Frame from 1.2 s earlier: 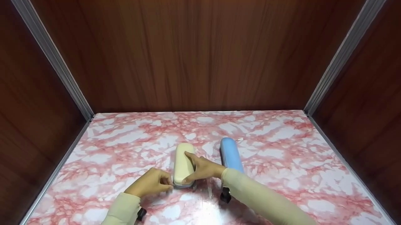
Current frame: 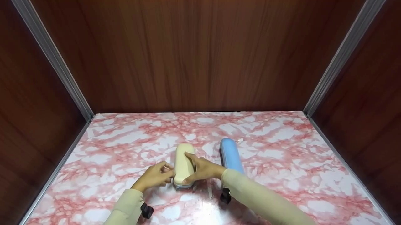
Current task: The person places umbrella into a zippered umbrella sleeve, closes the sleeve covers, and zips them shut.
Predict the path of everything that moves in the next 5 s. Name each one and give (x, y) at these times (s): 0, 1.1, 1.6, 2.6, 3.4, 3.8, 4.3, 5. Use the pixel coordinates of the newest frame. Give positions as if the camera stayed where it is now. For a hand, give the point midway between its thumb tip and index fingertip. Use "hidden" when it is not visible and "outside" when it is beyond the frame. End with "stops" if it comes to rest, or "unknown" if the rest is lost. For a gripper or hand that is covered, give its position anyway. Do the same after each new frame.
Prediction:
left hand: (177, 168) (183, 159) stops
right hand: (188, 164) (188, 165) (188, 174) (181, 183) (180, 185) (182, 186) (183, 185) (191, 185)

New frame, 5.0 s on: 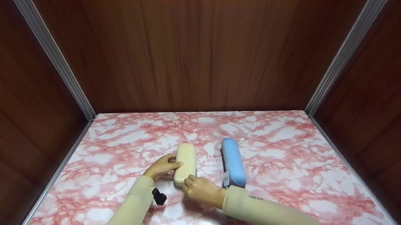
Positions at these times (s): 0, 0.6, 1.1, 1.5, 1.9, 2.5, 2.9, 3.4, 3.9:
right hand: (193, 184) (197, 183) (199, 184) (198, 184) (199, 184) (203, 180) (204, 177) (204, 175) (205, 170)

